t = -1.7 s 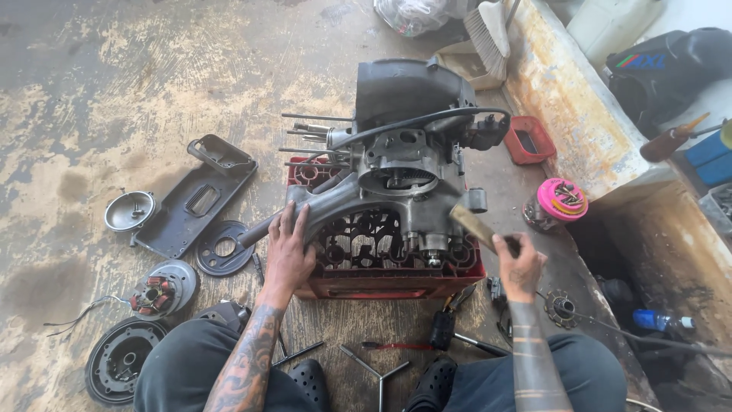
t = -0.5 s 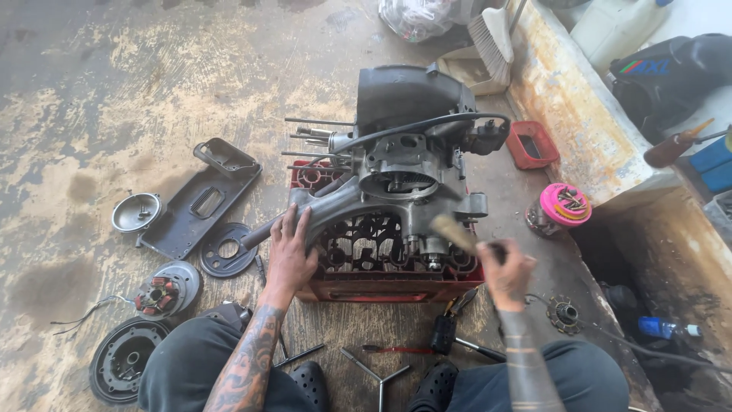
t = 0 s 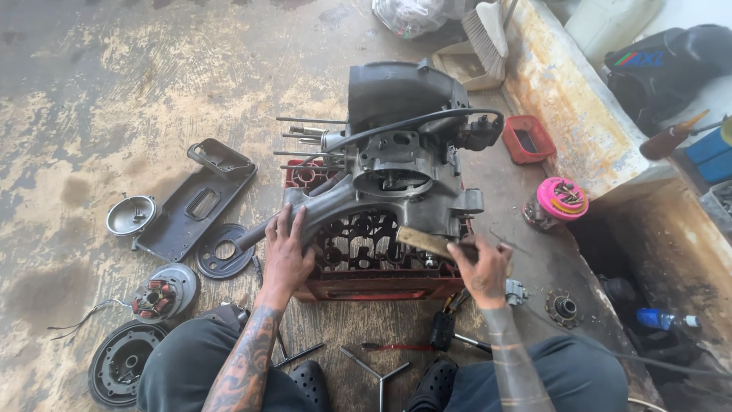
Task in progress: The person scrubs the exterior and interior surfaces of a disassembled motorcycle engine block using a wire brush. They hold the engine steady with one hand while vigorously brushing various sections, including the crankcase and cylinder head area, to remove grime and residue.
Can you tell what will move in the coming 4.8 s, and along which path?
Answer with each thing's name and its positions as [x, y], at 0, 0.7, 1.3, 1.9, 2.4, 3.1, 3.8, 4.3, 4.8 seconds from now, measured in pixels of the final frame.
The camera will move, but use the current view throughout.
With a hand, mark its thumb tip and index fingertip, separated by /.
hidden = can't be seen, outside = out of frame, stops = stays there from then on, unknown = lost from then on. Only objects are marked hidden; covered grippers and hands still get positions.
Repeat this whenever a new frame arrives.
wooden-handled wire brush: [435, 245] [447, 242] [465, 229] [442, 247] [439, 244] [441, 251] [467, 231] [453, 241] [478, 234]
right hand: [452, 241]/[464, 244] [464, 239]/[473, 247] [481, 232]/[491, 239] [460, 246]/[475, 250] [459, 241]/[471, 246] [464, 246]/[477, 253] [477, 234]/[478, 243] [471, 234]/[477, 238] [485, 235]/[490, 241]

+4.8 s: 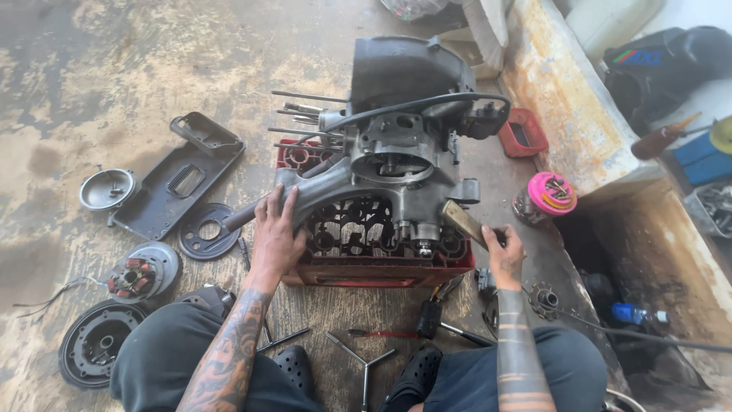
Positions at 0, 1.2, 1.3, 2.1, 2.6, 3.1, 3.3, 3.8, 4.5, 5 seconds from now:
wooden-handled wire brush: [471, 228] [471, 237] [473, 234] [467, 236] [466, 234] [464, 230] [452, 235] [463, 223] [444, 230] [473, 225]

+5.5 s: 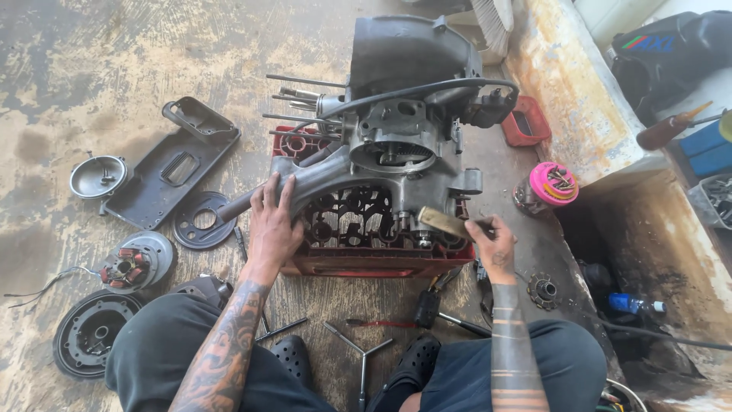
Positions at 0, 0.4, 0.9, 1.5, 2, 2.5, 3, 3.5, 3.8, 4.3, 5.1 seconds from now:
wooden-handled wire brush: [450, 225] [467, 226] [462, 231] [460, 226] [466, 214] [464, 214] [441, 220] [473, 210] [470, 206] [449, 218] [435, 223]
right hand: [468, 217]/[474, 224] [484, 221]/[491, 226] [480, 222]/[488, 227] [476, 222]/[486, 228] [483, 212]/[492, 218] [477, 214]/[485, 222] [465, 217]/[474, 223] [485, 214]/[493, 220] [486, 210]/[497, 216] [467, 218]/[476, 222] [458, 219]/[468, 223]

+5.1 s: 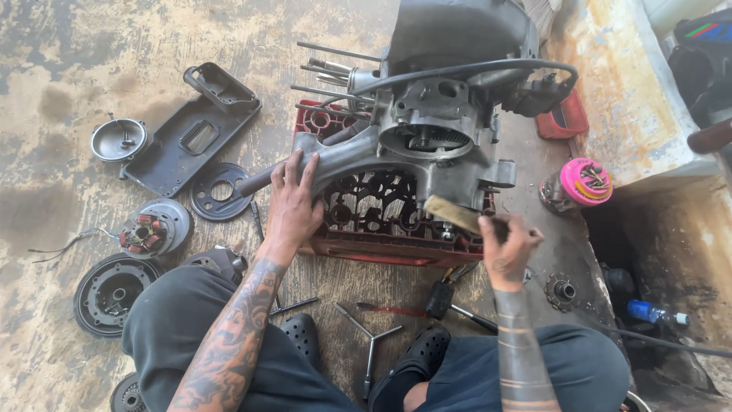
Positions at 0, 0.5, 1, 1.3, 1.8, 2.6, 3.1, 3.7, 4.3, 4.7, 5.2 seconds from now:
wooden-handled wire brush: [460, 216] [475, 208] [501, 205] [492, 203] [487, 206] [484, 206] [461, 214] [495, 205] [473, 211] [484, 210] [505, 207]
right hand: [485, 215]/[496, 220] [499, 210]/[507, 215] [515, 211]/[520, 218] [509, 208]/[512, 216] [504, 212]/[509, 217] [502, 210]/[502, 218] [489, 211]/[487, 219] [511, 209]/[509, 219] [498, 210]/[503, 217] [505, 212]/[513, 215] [518, 212]/[523, 218]

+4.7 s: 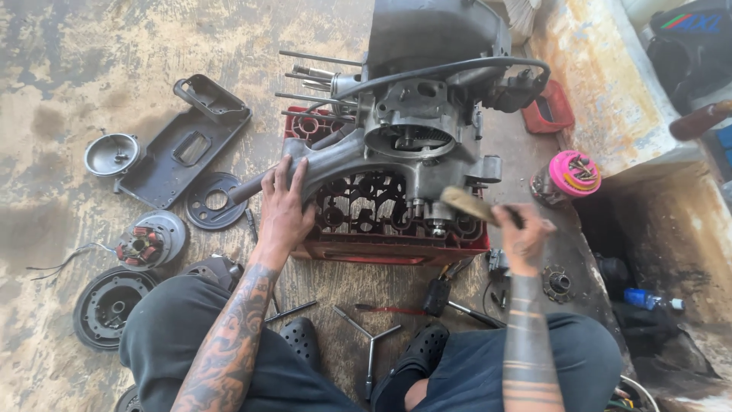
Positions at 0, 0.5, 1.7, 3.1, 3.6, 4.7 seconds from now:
wooden-handled wire brush: [474, 207] [493, 203] [478, 201] [465, 198] [504, 188] [436, 212]
right hand: [494, 208]/[502, 211] [507, 207]/[512, 213] [496, 204]/[503, 211] [494, 202]/[494, 209] [522, 198]/[521, 208] [465, 209]/[466, 221]

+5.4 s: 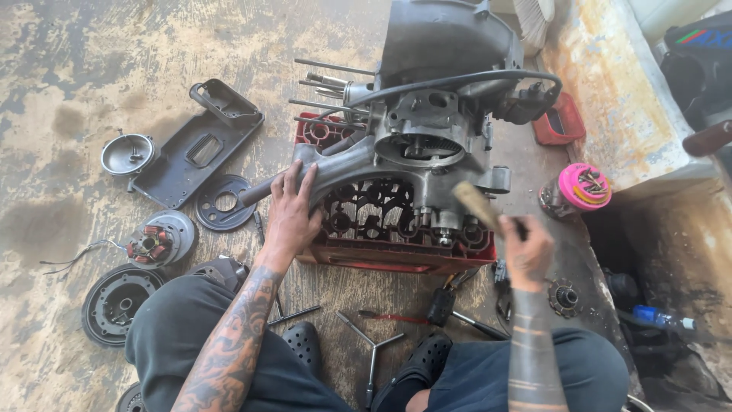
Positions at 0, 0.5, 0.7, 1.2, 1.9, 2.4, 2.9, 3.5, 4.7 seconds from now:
wooden-handled wire brush: [482, 208] [447, 223] [496, 203] [501, 203] [463, 209] [499, 201] [495, 203] [441, 221] [447, 219]
right hand: [498, 215]/[501, 223] [473, 222]/[479, 230] [511, 212]/[515, 221] [516, 213]/[518, 221] [490, 215]/[489, 223] [513, 211]/[515, 220] [511, 210]/[512, 219] [466, 221]/[472, 229] [472, 220]/[480, 228]

